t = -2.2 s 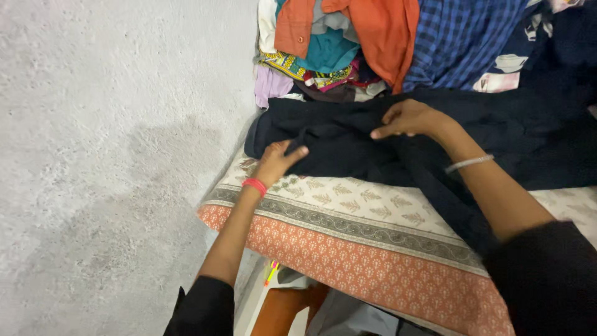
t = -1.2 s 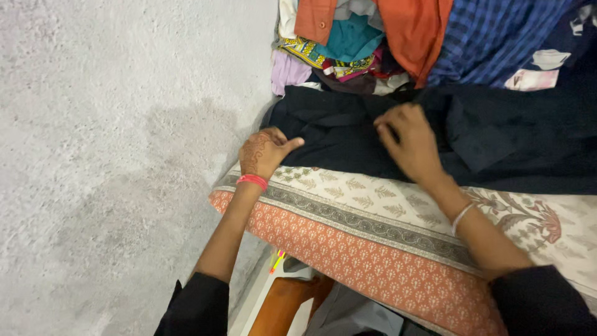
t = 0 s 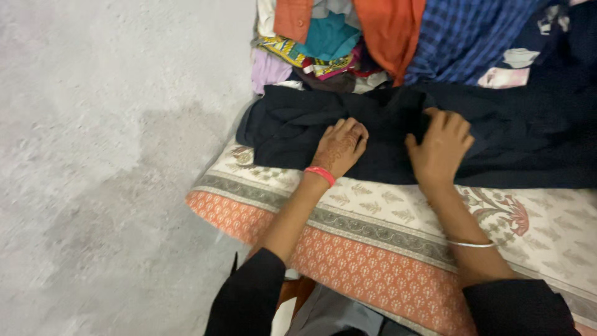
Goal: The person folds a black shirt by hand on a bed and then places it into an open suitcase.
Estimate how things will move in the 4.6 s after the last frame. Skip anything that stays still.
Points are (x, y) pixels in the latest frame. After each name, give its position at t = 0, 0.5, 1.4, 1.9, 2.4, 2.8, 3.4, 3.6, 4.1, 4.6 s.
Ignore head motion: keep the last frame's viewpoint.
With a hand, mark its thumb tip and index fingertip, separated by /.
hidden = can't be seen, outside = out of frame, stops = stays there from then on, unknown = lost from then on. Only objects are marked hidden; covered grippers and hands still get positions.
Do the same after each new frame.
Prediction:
black button-up shirt: (415, 133) (437, 143) (434, 145) (426, 148) (425, 145) (423, 143) (432, 146) (426, 147) (424, 148) (433, 144)
left hand: (364, 140)/(363, 136) (361, 149)/(365, 135) (362, 150)/(358, 141) (362, 145)/(358, 146) (354, 134)/(352, 142) (366, 161)/(354, 149) (391, 159)/(399, 146) (394, 161)/(397, 135) (385, 172)/(373, 131) (313, 163)/(303, 134)
right hand: (409, 136)/(427, 114) (589, 67)/(567, 69) (514, 117)/(516, 111) (530, 123)/(528, 125) (576, 136)/(568, 129) outside (541, 172)/outside (549, 170)/outside (546, 172)/outside (359, 153)/(366, 125)

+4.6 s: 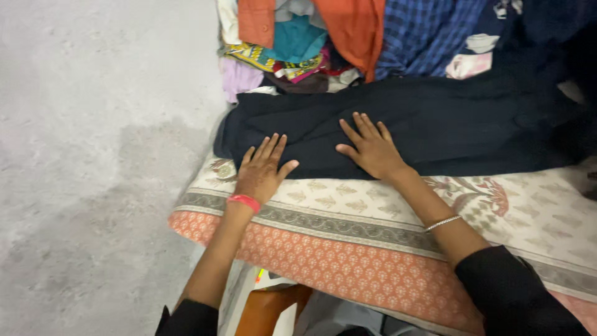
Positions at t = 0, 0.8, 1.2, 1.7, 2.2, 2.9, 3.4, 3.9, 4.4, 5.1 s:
black button-up shirt: (410, 129) (374, 124) (374, 127) (377, 126) (385, 130) (436, 136) (449, 138) (448, 133) (450, 133) (443, 139)
left hand: (296, 164)/(282, 136) (250, 154)/(245, 151) (238, 163)/(237, 161) (219, 138)/(204, 138) (206, 110)/(208, 111) (457, 17)/(455, 3) (438, 140)/(424, 107) (447, 137)/(435, 106) (444, 137)/(432, 108) (420, 129)/(399, 104)
right hand: (340, 147)/(344, 119) (257, 152)/(264, 144) (254, 160)/(249, 139) (265, 125)/(266, 107) (252, 134)/(247, 117) (467, 70)/(446, 57) (533, 102)/(516, 87) (535, 105)/(524, 91) outside/(596, 82) (465, 117)/(480, 101)

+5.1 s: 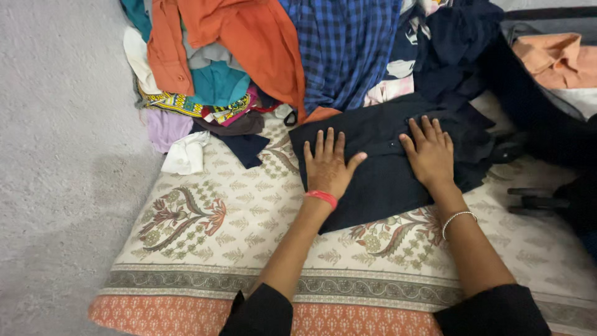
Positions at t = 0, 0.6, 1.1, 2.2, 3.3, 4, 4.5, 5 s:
black button-up shirt: (387, 161) (387, 165) (339, 179) (425, 179) (412, 183) (411, 186) (415, 183) (415, 181)
left hand: (364, 156)/(339, 132) (323, 116)/(311, 123) (280, 151)/(263, 152) (366, 168)/(357, 149) (358, 104)/(349, 108) (352, 138)/(353, 147) (359, 150)/(351, 154) (355, 161)/(349, 170)
right hand: (402, 137)/(413, 119) (403, 141)/(409, 121) (408, 142)/(413, 130) (473, 103)/(518, 73) (434, 143)/(460, 120) (469, 140)/(472, 152) (464, 140)/(472, 144) (466, 149)/(477, 155)

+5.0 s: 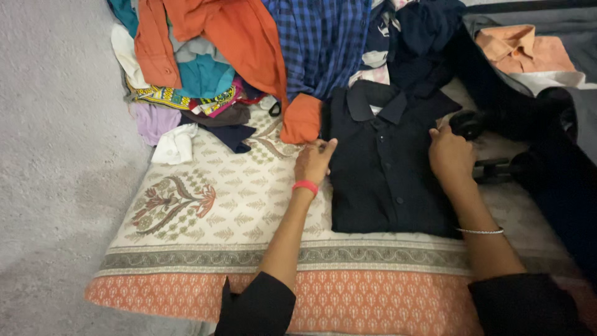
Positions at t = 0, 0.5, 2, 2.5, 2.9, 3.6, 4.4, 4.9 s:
black button-up shirt: (390, 161) (390, 161) (390, 168) (386, 167) (386, 169) (389, 167) (402, 96) (393, 127)
left hand: (334, 143)/(329, 153) (350, 176)/(335, 172) (332, 104)/(331, 115) (323, 95)/(318, 99) (327, 114)/(315, 106) (338, 153)/(312, 141) (344, 50)/(339, 55) (334, 137)/(320, 142)
right hand: (434, 131)/(444, 136) (445, 146)/(449, 140) (430, 106)/(439, 116) (426, 100)/(430, 94) (426, 109)/(435, 103) (428, 141)/(448, 139) (473, 47)/(464, 51) (455, 140)/(458, 146)

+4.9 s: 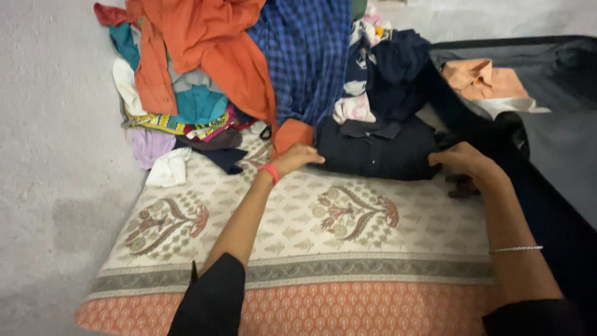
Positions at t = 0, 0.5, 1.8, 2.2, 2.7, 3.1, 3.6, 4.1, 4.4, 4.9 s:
black button-up shirt: (376, 149) (372, 165) (368, 160) (372, 158) (371, 159) (373, 159) (368, 158) stops
left hand: (322, 159)/(308, 164) (326, 154)/(318, 145) (343, 145)/(325, 129) (366, 174)/(360, 146) (354, 174)/(365, 163) (356, 177)/(367, 166) (355, 194)/(361, 158) (335, 181)/(356, 160) (332, 178)/(350, 155) (335, 186)/(350, 163)
right hand: (433, 160)/(437, 166) (421, 148)/(422, 138) (371, 162)/(382, 141) (385, 156)/(387, 140) (372, 158)/(377, 159) (374, 161)/(372, 155) (369, 180)/(369, 158) (389, 191)/(370, 154) (397, 191)/(381, 152) (411, 190)/(387, 156)

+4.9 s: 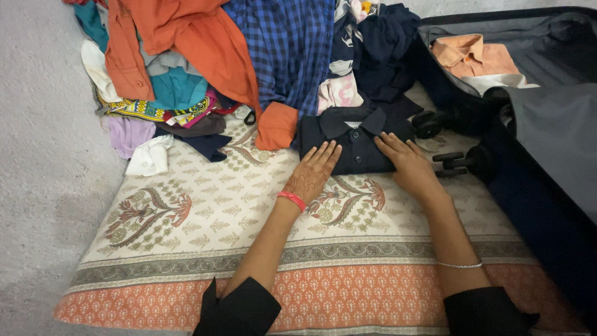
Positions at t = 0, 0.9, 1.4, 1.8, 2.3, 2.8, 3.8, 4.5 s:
black button-up shirt: (356, 142) (357, 141) (347, 140) (345, 142) (343, 142) (343, 145) (363, 139) (362, 141)
left hand: (324, 169)/(338, 145) (340, 156)/(345, 135) (394, 119)/(394, 116) (394, 118)/(389, 113) (393, 108)/(390, 106) (405, 117)/(397, 116) (304, 113)/(302, 110) (298, 122)/(294, 114)
right hand: (401, 170)/(376, 137) (404, 168)/(396, 131) (401, 161)/(394, 128) (399, 166)/(394, 129) (401, 162)/(392, 131) (398, 161)/(391, 130) (337, 170)/(334, 132) (332, 174)/(327, 146)

